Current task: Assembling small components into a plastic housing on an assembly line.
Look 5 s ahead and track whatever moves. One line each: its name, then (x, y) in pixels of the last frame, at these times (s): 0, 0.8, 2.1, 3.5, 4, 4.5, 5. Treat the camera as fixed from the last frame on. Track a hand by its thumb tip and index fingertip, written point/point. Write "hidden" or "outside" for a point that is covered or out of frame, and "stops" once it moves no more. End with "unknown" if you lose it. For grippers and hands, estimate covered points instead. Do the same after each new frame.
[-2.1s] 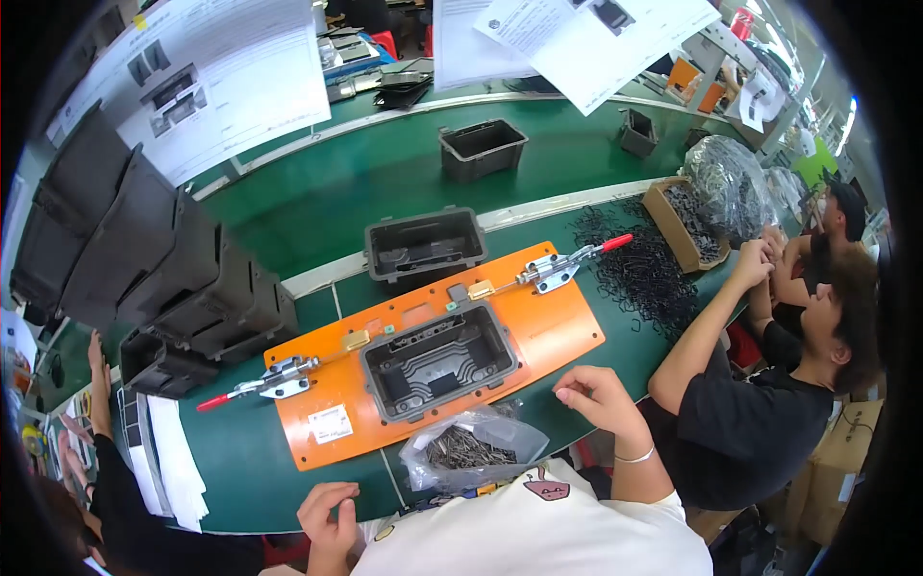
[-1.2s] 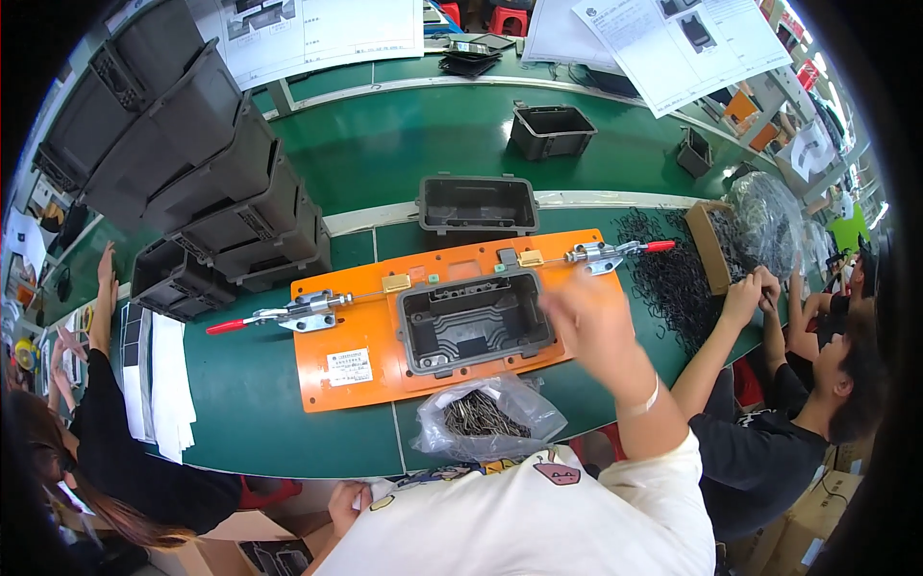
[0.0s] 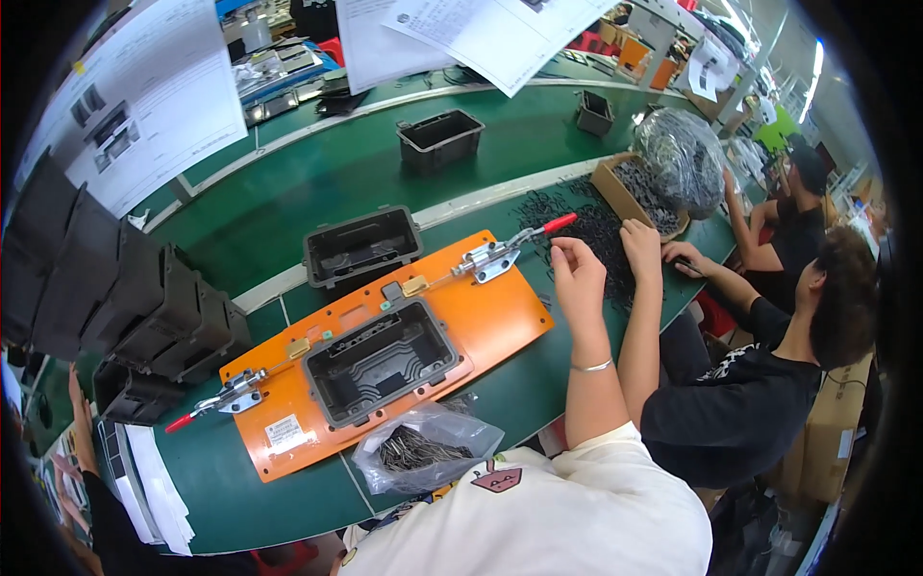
small gray plastic latch: hidden (452, 383) (313, 335) (313, 335) (313, 335) (315, 333) hidden
left hand: (237, 483)/(240, 482) (397, 473)/(395, 448) (400, 460)/(387, 443) (402, 476)/(412, 459) (299, 358)/(295, 350) (195, 420)/(175, 416) (122, 432)/(133, 429)
right hand: (554, 250)/(554, 242) (460, 388)/(456, 367) (345, 364)/(342, 358) (445, 335)/(444, 332) (447, 456)/(435, 444) (322, 329)/(315, 311) (328, 343)/(328, 326)

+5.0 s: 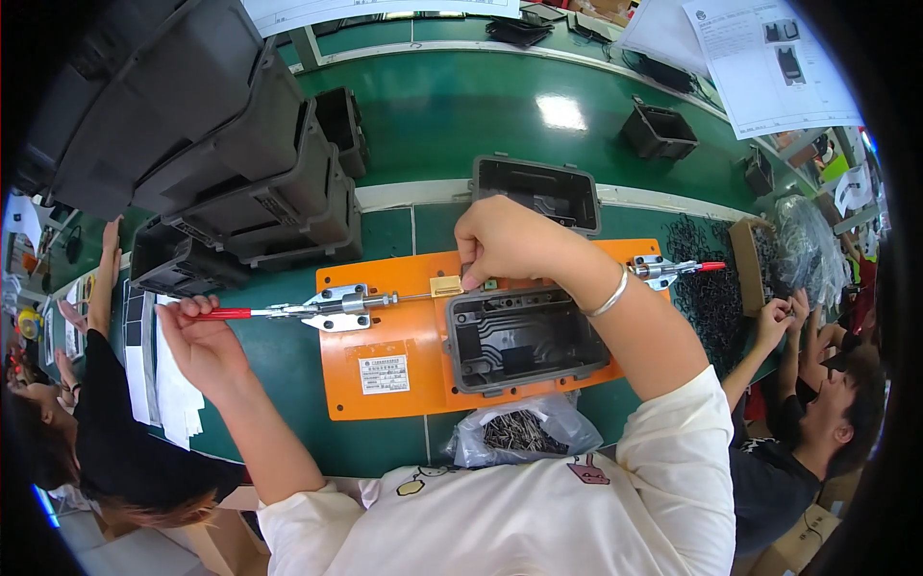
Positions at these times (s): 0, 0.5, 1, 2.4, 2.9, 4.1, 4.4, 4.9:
dark gray plastic housing: (526, 337) (526, 337) (526, 337) (559, 340) (573, 355) (598, 120) stops
dark gray plastic housing: (340, 130) (340, 130) (340, 130) (340, 130) (340, 130) (398, 129) (472, 114) (542, 318)
left hand: (159, 308)/(177, 308) (431, 287)/(420, 291) (537, 314)/(529, 277) (489, 376)/(446, 384) (482, 350)/(450, 353) (496, 341)/(479, 327) (502, 352)/(468, 308) (451, 429)/(464, 318)
right hand: (471, 285)/(477, 266) (469, 282)/(476, 261) (740, 261)/(718, 267) (619, 319)/(641, 318) (638, 378)/(682, 397) (421, 163)/(417, 146) (477, 178)/(475, 163) (438, 390)/(461, 361)

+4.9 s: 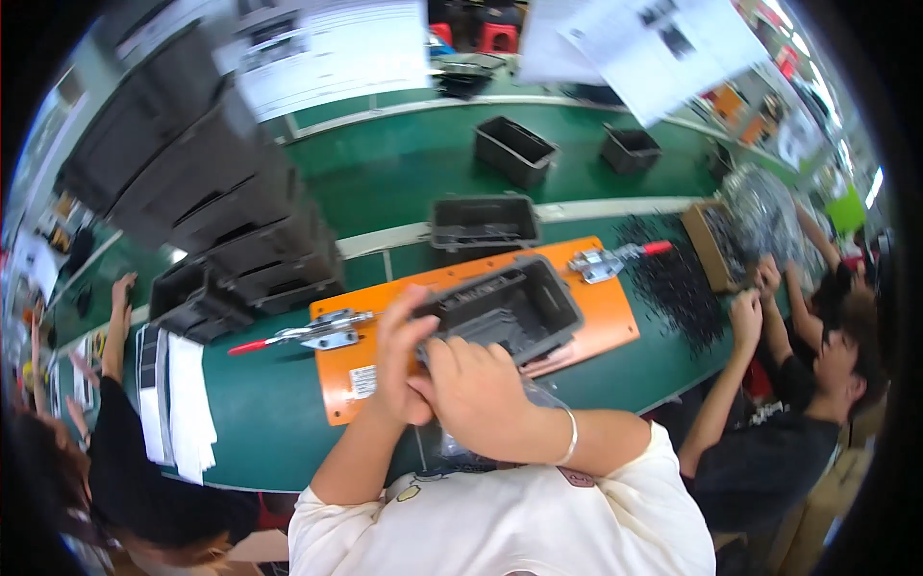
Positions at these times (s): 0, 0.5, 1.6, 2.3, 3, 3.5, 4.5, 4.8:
small gray plastic latch: hidden hidden (521, 378) (514, 267) stops
left hand: (427, 401)/(430, 317) (397, 379)/(414, 297) (522, 386)/(508, 386) (520, 362)/(501, 314) (523, 375)/(514, 344) (481, 436)/(482, 431) (407, 311)/(409, 301) (406, 313)/(407, 301)
right hand: (417, 381)/(434, 354) (592, 297)/(597, 278) (532, 408)/(526, 354) (511, 269)/(517, 260) (517, 268)/(526, 254) (520, 435)/(518, 431) (550, 277)/(547, 267) (560, 292)/(551, 262)

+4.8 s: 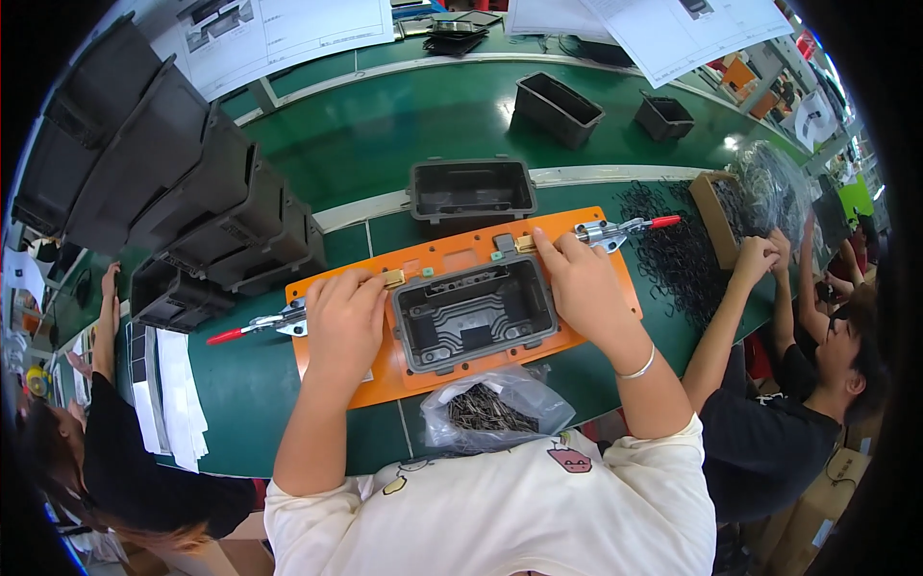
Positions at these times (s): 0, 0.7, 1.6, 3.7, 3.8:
red-handled toggle clamp lever: (665, 222) (675, 199) (658, 210) stops
left hand: (381, 294)/(381, 281) (506, 268)/(489, 250) (372, 422)/(364, 416) (353, 508)/(334, 482) (352, 513)/(332, 482)
right hand: (553, 265)/(542, 232) (709, 170)/(691, 182) (619, 314)/(630, 296) (607, 316)/(612, 311) (607, 316)/(612, 311)

